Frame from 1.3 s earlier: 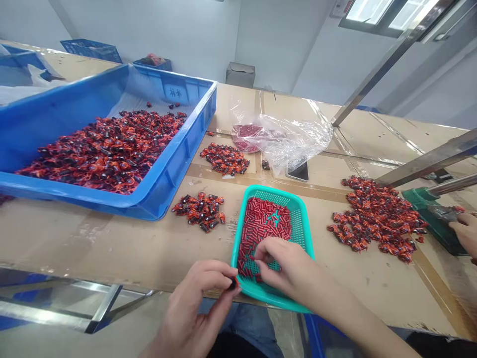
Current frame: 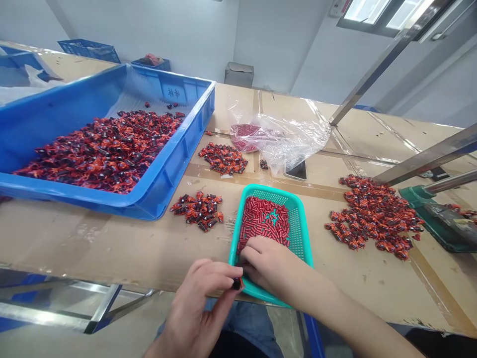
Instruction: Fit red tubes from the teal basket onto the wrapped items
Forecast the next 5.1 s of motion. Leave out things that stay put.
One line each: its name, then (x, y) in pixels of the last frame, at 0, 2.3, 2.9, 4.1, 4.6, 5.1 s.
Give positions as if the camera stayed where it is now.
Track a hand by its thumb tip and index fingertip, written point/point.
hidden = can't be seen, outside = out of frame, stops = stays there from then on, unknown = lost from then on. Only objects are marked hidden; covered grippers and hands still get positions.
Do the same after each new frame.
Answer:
red and black wrapped item: hidden hidden (204, 252) (238, 306) (242, 322) (253, 319)
left hand: (229, 281)/(235, 287) (177, 219)/(191, 214) (200, 261)/(201, 259) (224, 292)/(226, 325) unknown

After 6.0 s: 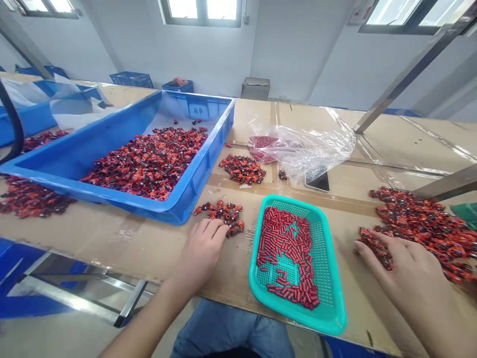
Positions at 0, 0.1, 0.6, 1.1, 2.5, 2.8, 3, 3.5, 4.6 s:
red and black wrapped item: hidden hidden (230, 242) (234, 260) (283, 325) (295, 330) (288, 328) (320, 268) (346, 218)
left hand: (220, 234)/(229, 232) (221, 234)/(231, 233) (226, 243)/(233, 242) (232, 264)/(238, 255) (263, 319)/(280, 310) unknown
right hand: (361, 241)/(362, 237) (345, 252)/(340, 240) (288, 278)/(279, 283) (293, 278)/(283, 281) outside/(278, 291) outside/(263, 347) (291, 338)/(270, 314) unknown

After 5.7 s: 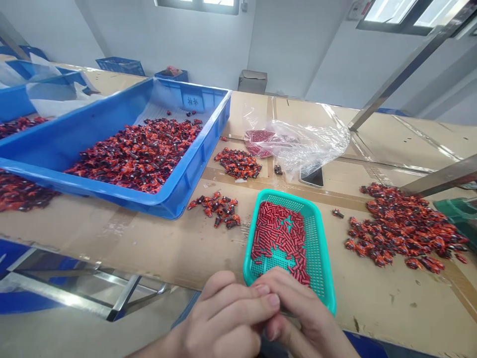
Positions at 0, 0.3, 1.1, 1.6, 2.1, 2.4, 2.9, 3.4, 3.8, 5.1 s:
red and black wrapped item: (330, 244) (343, 239) hidden hidden hidden hidden hidden hidden hidden hidden
red and black wrapped item: hidden hidden (242, 266) (269, 293) (318, 256) (335, 243) (344, 231) stops
red and black wrapped item: hidden hidden hidden hidden hidden hidden (232, 226) (238, 244) (247, 272) (285, 327)
right hand: (267, 328)/(251, 309) (338, 248)/(336, 239) (288, 271)/(290, 281) (270, 316)/(270, 314) (285, 357)/(265, 318) (330, 252)/(328, 238) (303, 264)/(295, 256) (277, 276)/(277, 281) (275, 277)/(276, 277) (304, 356)/(264, 337)

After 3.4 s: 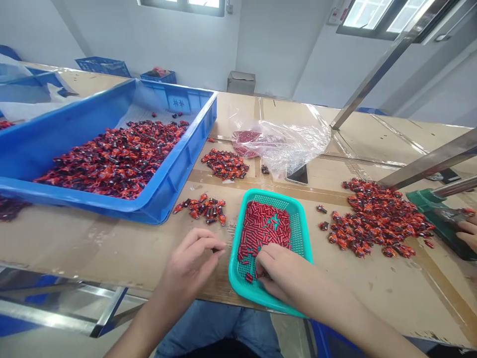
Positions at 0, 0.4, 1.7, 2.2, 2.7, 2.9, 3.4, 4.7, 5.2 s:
red and black wrapped item: (222, 246) (228, 275) (260, 328) (264, 321) (284, 293) (291, 284) hidden hidden hidden
left hand: (215, 249)/(224, 249) (228, 278)/(234, 265) unknown
right hand: (264, 276)/(263, 281) (256, 278)/(256, 277) (273, 356)/(241, 340) (269, 320)/(250, 347) (262, 318)/(256, 344) (296, 289)/(270, 287) (328, 220)/(330, 215) (238, 296)/(242, 295) (232, 306)/(245, 295)

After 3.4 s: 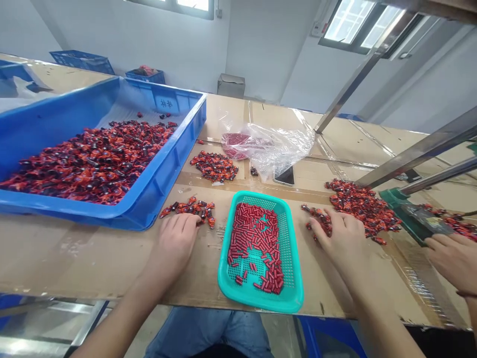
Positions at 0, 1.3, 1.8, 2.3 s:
left hand: (198, 226)/(203, 224) (210, 291)/(216, 282) unknown
right hand: (313, 219)/(315, 215) (226, 299)/(229, 298) (219, 310)/(234, 298) (237, 307)/(221, 292)

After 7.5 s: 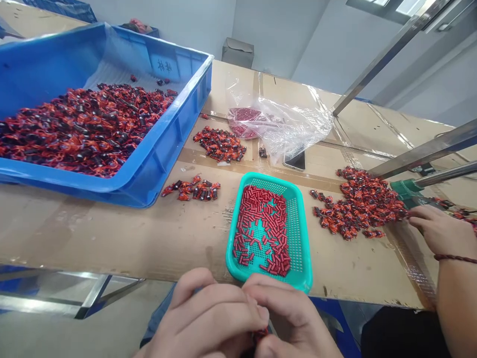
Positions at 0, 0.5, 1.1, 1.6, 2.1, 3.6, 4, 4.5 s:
red and black wrapped item: (260, 335) (267, 342) (330, 238) hidden hidden hidden hidden hidden
red and black wrapped item: hidden hidden hidden hidden (213, 245) (253, 302) (339, 218) hidden
right hand: outside/(238, 328) outside/(230, 337) (323, 241)/(315, 237) (308, 231)/(304, 221) (255, 240)/(255, 248) (245, 340)/(228, 307) (332, 221)/(331, 212) (256, 246)/(250, 243)

